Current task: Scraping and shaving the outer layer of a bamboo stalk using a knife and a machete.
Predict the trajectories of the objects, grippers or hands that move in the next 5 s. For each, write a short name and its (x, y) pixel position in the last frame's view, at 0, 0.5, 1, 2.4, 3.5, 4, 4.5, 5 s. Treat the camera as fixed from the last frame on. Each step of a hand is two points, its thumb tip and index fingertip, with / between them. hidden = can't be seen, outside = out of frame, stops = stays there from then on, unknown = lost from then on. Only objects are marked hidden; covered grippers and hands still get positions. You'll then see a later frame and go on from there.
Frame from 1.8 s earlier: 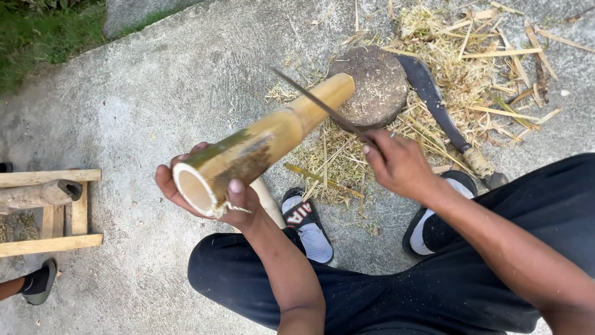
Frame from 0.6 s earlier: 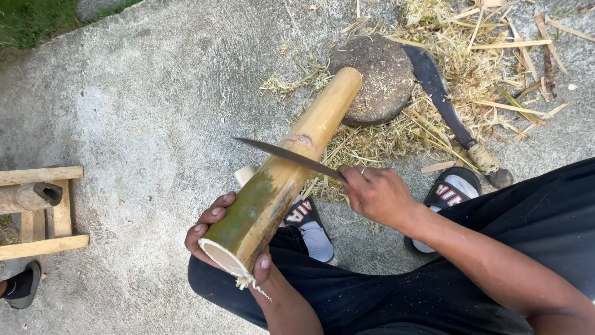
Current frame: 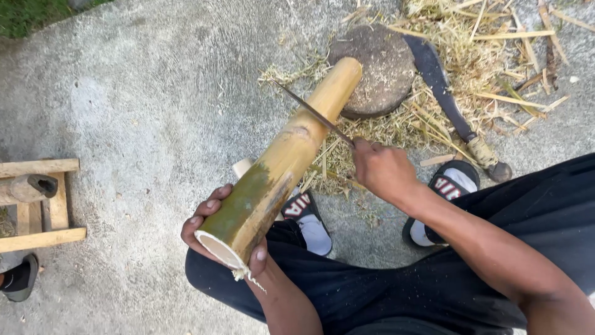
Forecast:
slim pointed knife: (323, 120) (321, 127) (329, 124) (317, 148) (309, 144) (299, 160) (341, 107) (312, 138)
right hand: (355, 162)/(352, 163) (353, 166)/(353, 164) (360, 159)/(359, 165) (351, 171)/(352, 167) (347, 171)/(346, 167) (353, 163)/(348, 166) (368, 149)/(366, 151) (353, 160)/(351, 158)

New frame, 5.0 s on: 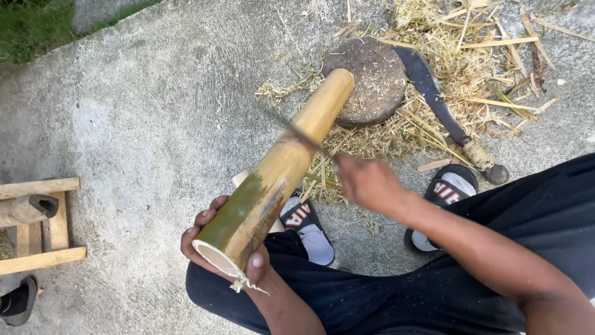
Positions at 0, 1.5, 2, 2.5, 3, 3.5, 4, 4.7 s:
green and tan bamboo tube: (279, 172) (273, 164) (269, 165) (270, 162) (272, 159) (271, 161) (279, 163) (282, 165)
slim pointed knife: (308, 141) (297, 147) (283, 170) (284, 171) (285, 166) (294, 158) (304, 146) (285, 175)
left hand: (258, 249)/(193, 227) (247, 238)/(189, 226) (239, 234)/(183, 224) (243, 229)/(180, 227) (246, 231)/(187, 224) (243, 230)/(191, 225) (254, 246)/(168, 224) (246, 241)/(189, 221)
right hand: (349, 163)/(348, 160) (339, 167)/(335, 165) (337, 180)/(331, 175) (343, 177)/(337, 181) (341, 177)/(337, 175) (341, 174)/(336, 173) (340, 174)/(339, 167) (327, 187)/(331, 188)

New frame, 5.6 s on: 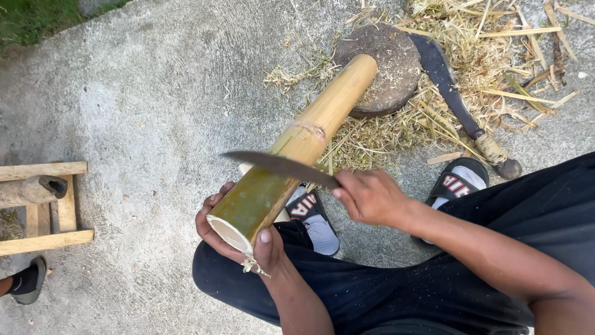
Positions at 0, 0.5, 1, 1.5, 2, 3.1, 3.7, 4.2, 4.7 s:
slim pointed knife: (292, 168) (317, 130) (314, 130) (332, 120) (336, 110) (362, 96) (334, 114) (374, 88) (386, 79)
left hand: (261, 227)/(205, 206) (263, 228)/(206, 207) (259, 224)/(202, 204) (258, 225)/(202, 205) (266, 235)/(207, 209) (267, 233)/(209, 205) (267, 236)/(209, 209) (260, 232)/(200, 211) (254, 232)/(196, 213)
right hand: (338, 177)/(344, 181) (345, 171)/(352, 178) (345, 161)/(350, 168) (352, 156)/(358, 165) (355, 153)/(357, 162) (378, 126)/(380, 141) (362, 143)/(367, 154) (382, 116)/(385, 127) (390, 108)/(391, 122)

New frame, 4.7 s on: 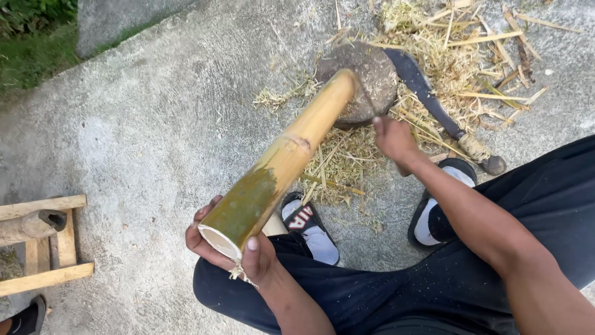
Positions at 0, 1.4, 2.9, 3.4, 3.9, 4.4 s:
slim pointed knife: (366, 96) (310, 151) (367, 101) (330, 132) (319, 132) (313, 144)
right hand: (373, 122)/(375, 134) (349, 169)/(348, 170) (379, 128)/(383, 128) (357, 162)/(356, 166) (348, 171)/(349, 173) (345, 170)/(345, 164)

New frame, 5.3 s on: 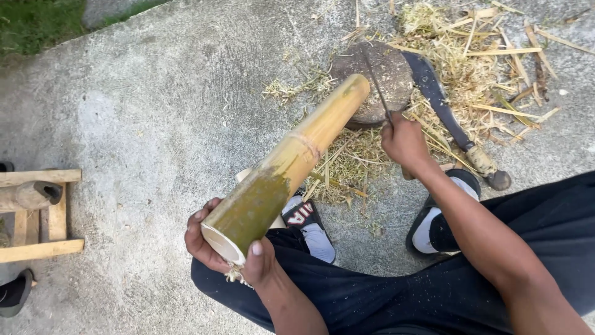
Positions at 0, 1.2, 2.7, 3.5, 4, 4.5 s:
slim pointed knife: (379, 91) (309, 165) (296, 164) (297, 160) (332, 132) (294, 171)
left hand: (257, 241)/(196, 225) (283, 252)/(222, 231) (273, 247)/(212, 228) (270, 244)/(181, 227) (270, 243)/(187, 228) (260, 242)/(187, 226)
right hand: (385, 127)/(387, 122) (358, 173)/(358, 174) (351, 176)/(347, 175) (347, 169)/(345, 164) (357, 166)/(358, 170) (346, 182)/(349, 179)

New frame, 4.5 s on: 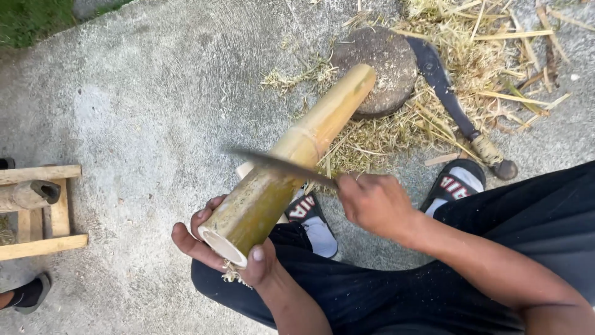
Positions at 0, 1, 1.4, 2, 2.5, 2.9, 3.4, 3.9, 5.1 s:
slim pointed knife: (292, 168) (341, 106) (325, 140) (345, 130) (390, 89) (334, 123) (332, 119) (290, 163) (300, 158)
left hand: (257, 245)/(181, 229) (270, 249)/(187, 224) (274, 255)/(193, 231) (278, 256)/(203, 227) (271, 251)/(205, 232) (280, 270)/(190, 235) (255, 251)/(192, 228) (262, 255)/(193, 230) (268, 261)/(205, 232)
right hand: (346, 179)/(349, 176) (365, 152)/(369, 156) (362, 167)/(362, 171) (366, 165)/(368, 170) (403, 119)/(407, 123) (368, 163)/(353, 132) (357, 166)/(348, 143) (350, 184)/(340, 157) (353, 182)/(350, 166)

